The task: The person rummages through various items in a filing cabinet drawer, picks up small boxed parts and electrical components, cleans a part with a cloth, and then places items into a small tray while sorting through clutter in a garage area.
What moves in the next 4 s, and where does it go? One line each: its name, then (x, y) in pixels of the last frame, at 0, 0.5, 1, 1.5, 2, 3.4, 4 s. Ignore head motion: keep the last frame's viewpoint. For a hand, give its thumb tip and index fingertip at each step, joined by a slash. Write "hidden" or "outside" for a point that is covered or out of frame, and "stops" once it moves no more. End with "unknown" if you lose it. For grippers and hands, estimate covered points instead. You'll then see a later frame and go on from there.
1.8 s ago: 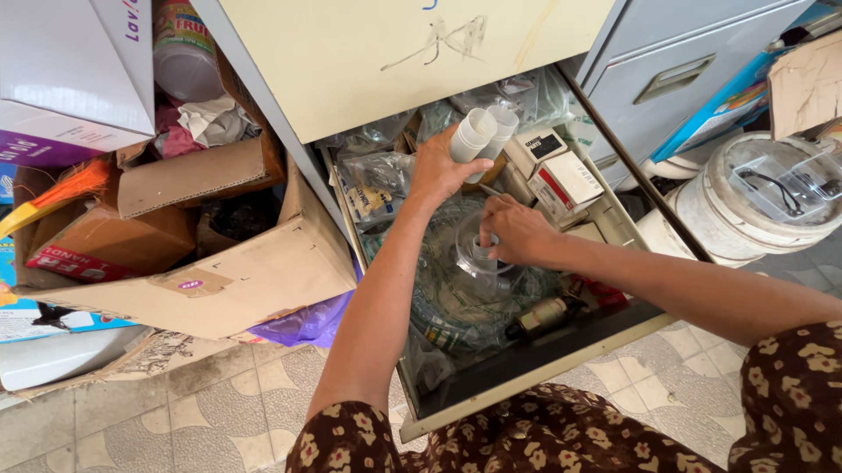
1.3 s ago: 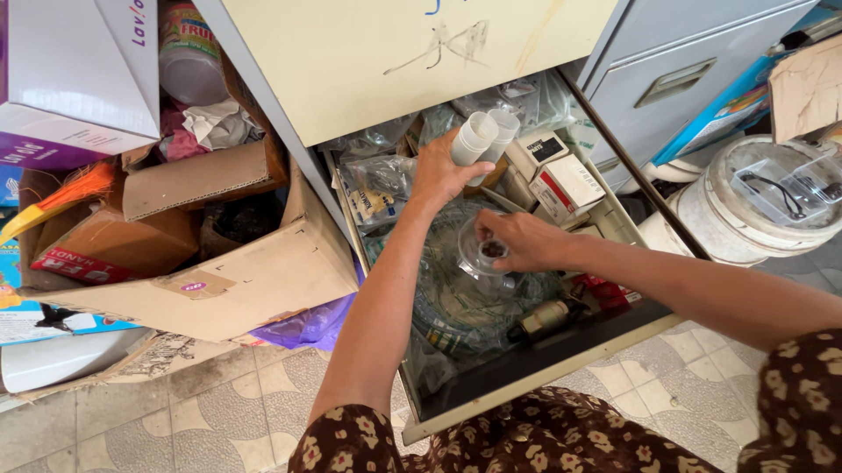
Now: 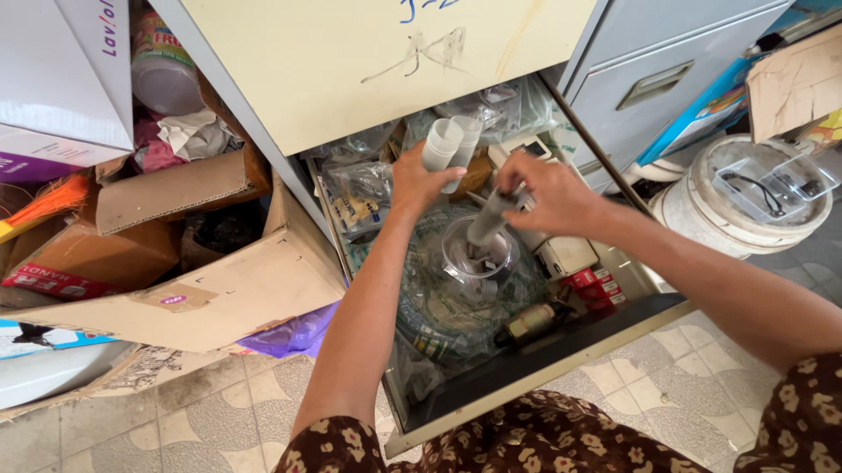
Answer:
translucent white plastic tube: (441, 145) (437, 146) (440, 152) (445, 154) (449, 162) (439, 167) (500, 159)
translucent white plastic tube: (463, 146) (458, 146) (461, 153) (466, 158) (469, 182) (460, 189) (465, 188)
translucent plastic tube with dark contents: (489, 217) (498, 173) (494, 178) (489, 183) stops
left hand: (463, 173)/(445, 142) (459, 172)/(441, 143) (463, 179)/(447, 150) (467, 184)/(452, 154) (472, 190)/(458, 164) (463, 187)/(438, 168) (474, 182)/(465, 158)
right hand: (508, 217)/(508, 188) (506, 174)/(504, 160) (488, 180)/(483, 159) (494, 165)/(469, 122) (466, 172)/(438, 146) (483, 160)/(458, 140) (498, 159)/(489, 131)

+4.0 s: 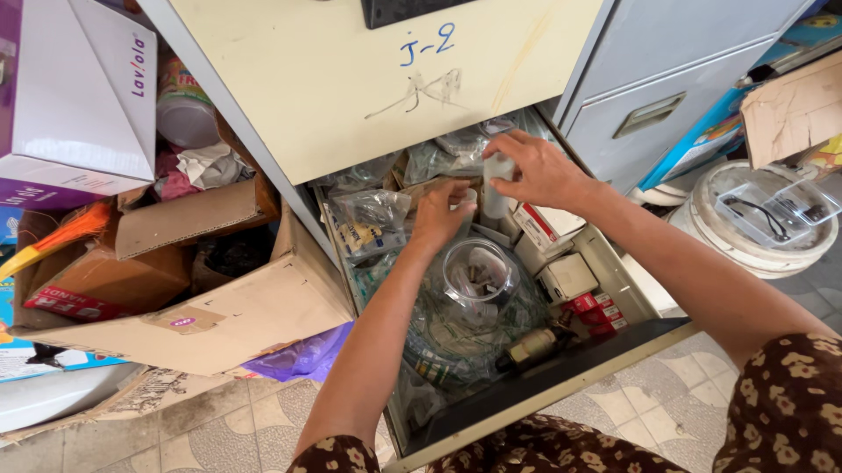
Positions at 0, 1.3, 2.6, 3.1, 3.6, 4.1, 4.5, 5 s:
translucent white plastic tube: (496, 185) (501, 221) stops
clear round plastic jar: (476, 275) (457, 266) (462, 276) stops
small clear plastic bag: hidden (455, 279) (492, 194) (468, 207) (489, 171) (459, 200) (466, 271) (468, 275)
left hand: (474, 204)/(465, 182) (449, 224)/(449, 224) (467, 226)/(465, 214) (456, 197)/(453, 203) (466, 194)/(465, 182) (440, 190)/(448, 194) (431, 192)/(440, 200) (429, 194)/(440, 198)
right hand: (496, 184)/(487, 157) (483, 275)/(473, 279) (505, 174)/(494, 179) (468, 230)/(463, 195) (490, 188)/(482, 189) (475, 215)/(469, 197) (480, 274)/(471, 270) (504, 150)/(499, 139)

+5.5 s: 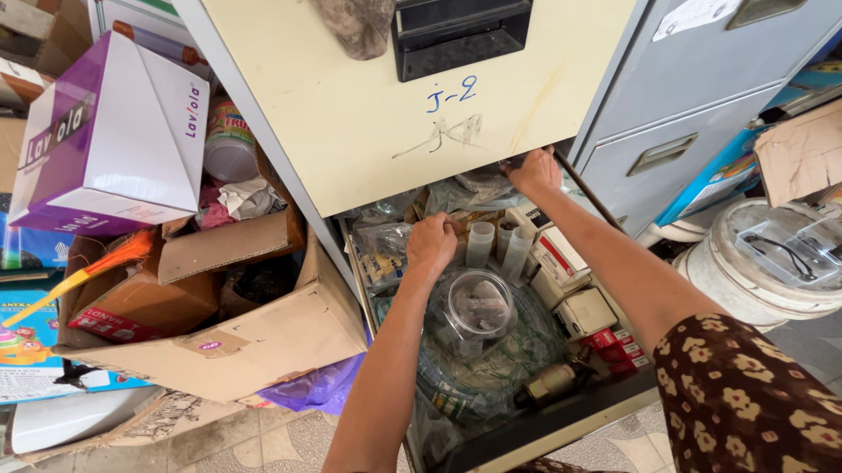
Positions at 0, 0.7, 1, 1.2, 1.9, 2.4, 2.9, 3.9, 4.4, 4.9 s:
clear packet of parts with white and red card: hidden (516, 175) (503, 196) (497, 240) (540, 332) stops
dirty gray-brown rag: (355, 26) (355, 26) (355, 26) (355, 26) (355, 26) (355, 26) (425, 112) (521, 229) (612, 205) (808, 214)
left hand: (447, 223)/(455, 227) (456, 215)/(460, 214) (479, 212)/(465, 196) (465, 195)/(468, 199) (471, 213)/(475, 218) (460, 206)/(470, 206) (419, 175)/(443, 178) (526, 212)/(548, 208) (585, 193)/(600, 207) (781, 169)/(721, 189)
right hand: (502, 169)/(531, 153) (527, 188)/(532, 188) (520, 207)/(521, 204) (514, 234)/(515, 221) (552, 310)/(538, 305) (483, 152)/(484, 148) unknown

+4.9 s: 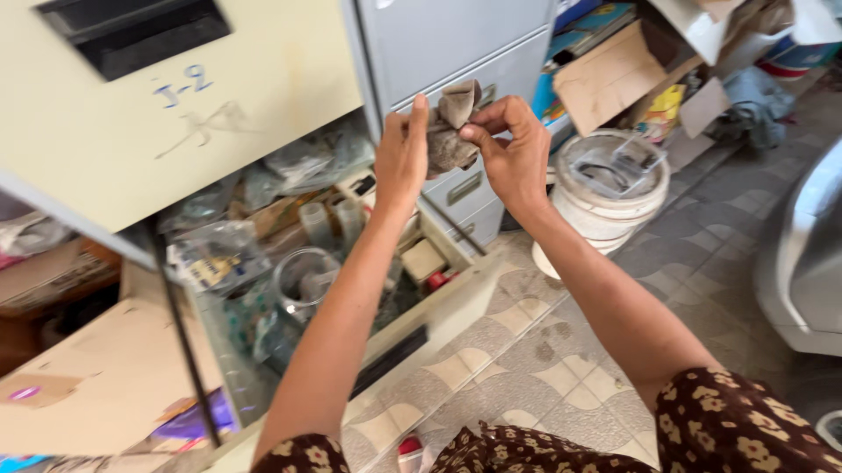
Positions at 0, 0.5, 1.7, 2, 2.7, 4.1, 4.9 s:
dirty gray-brown rag: (450, 129) (557, 175) (609, 206) (638, 200) (622, 204) (632, 179) (518, 139)
clear plastic tray with black cable: (601, 175) (601, 175) (601, 175) (589, 169) (583, 168) (577, 168) (467, 188)
clear plastic tray with dark metal parts: (635, 155) (635, 155) (635, 155) (635, 155) (608, 173) (584, 179) (460, 154)
left hand: (430, 100)/(422, 128) (553, 151)/(542, 164) (571, 196)/(578, 204) (581, 190)/(575, 201) (561, 202)/(548, 187) (542, 209)/(525, 190) (397, 245)/(369, 233)
right hand: (464, 129)/(479, 126) (577, 184)/(574, 167) (628, 196)/(611, 204) (646, 186)/(645, 189) (615, 185)/(625, 194) (613, 170)/(606, 175) (487, 123)/(488, 138)

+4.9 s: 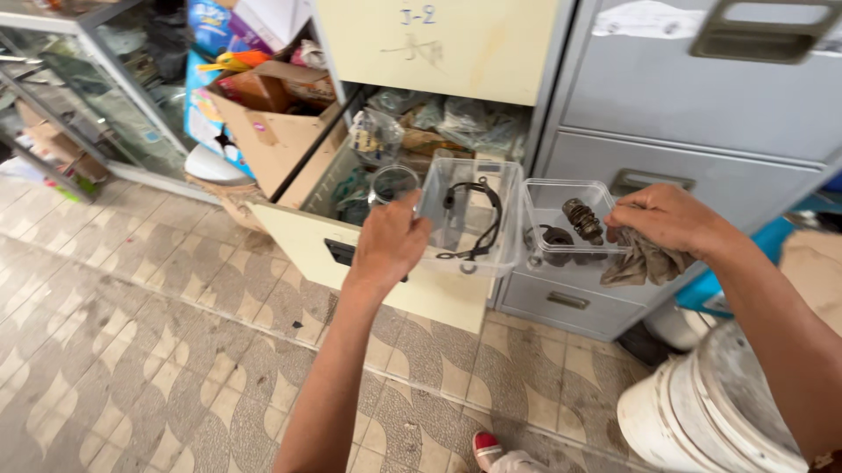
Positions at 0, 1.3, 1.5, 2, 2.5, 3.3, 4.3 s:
dirty gray-brown rag: (645, 259) outside outside outside outside (433, 174) (449, 208)
clear plastic tray with black cable: (468, 217) hidden hidden outside hidden hidden hidden
clear plastic tray with dark metal parts: (571, 221) hidden hidden outside hidden hidden hidden
cream filing cabinet drawer: (401, 197) (401, 197) (401, 197) (401, 197) (401, 197) (377, 204) (388, 157)
left hand: (419, 218)/(418, 197) outside outside outside outside (376, 234)/(383, 197) (407, 155)/(401, 154)
right hand: (612, 215)/(609, 230) outside outside outside outside (418, 163)/(431, 172) (436, 176)/(451, 170)

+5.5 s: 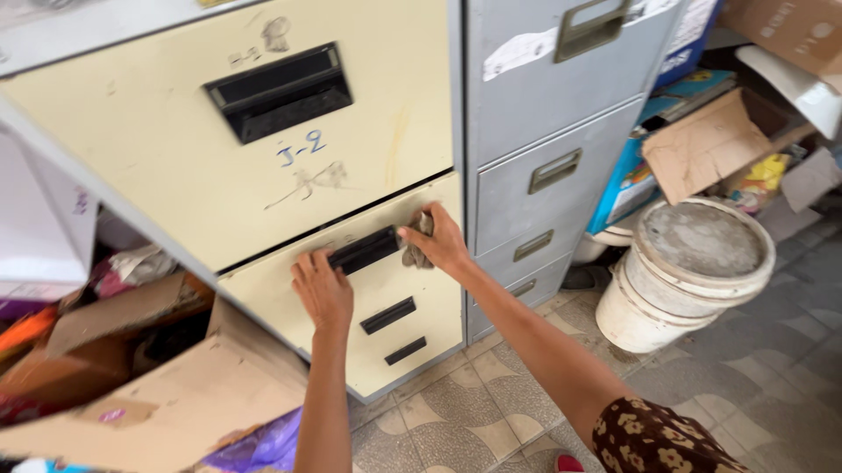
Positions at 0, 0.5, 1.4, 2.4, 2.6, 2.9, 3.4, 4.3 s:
dirty gray-brown rag: (418, 242) (523, 310) (617, 316) (677, 152) (690, 63) outside outside outside
cream filing cabinet drawer: (358, 263) (357, 253) (375, 245) (375, 245) (375, 245) hidden hidden hidden
left hand: (340, 272)/(330, 253) (334, 275)/(326, 253) (599, 297)/(582, 287) (703, 146)/(656, 136) (708, 51)/(670, 35) outside outside outside
right hand: (399, 231)/(419, 219) (537, 282)/(522, 295) (648, 299)/(629, 305) (724, 140)/(706, 130) (742, 37)/(729, 26) outside outside outside

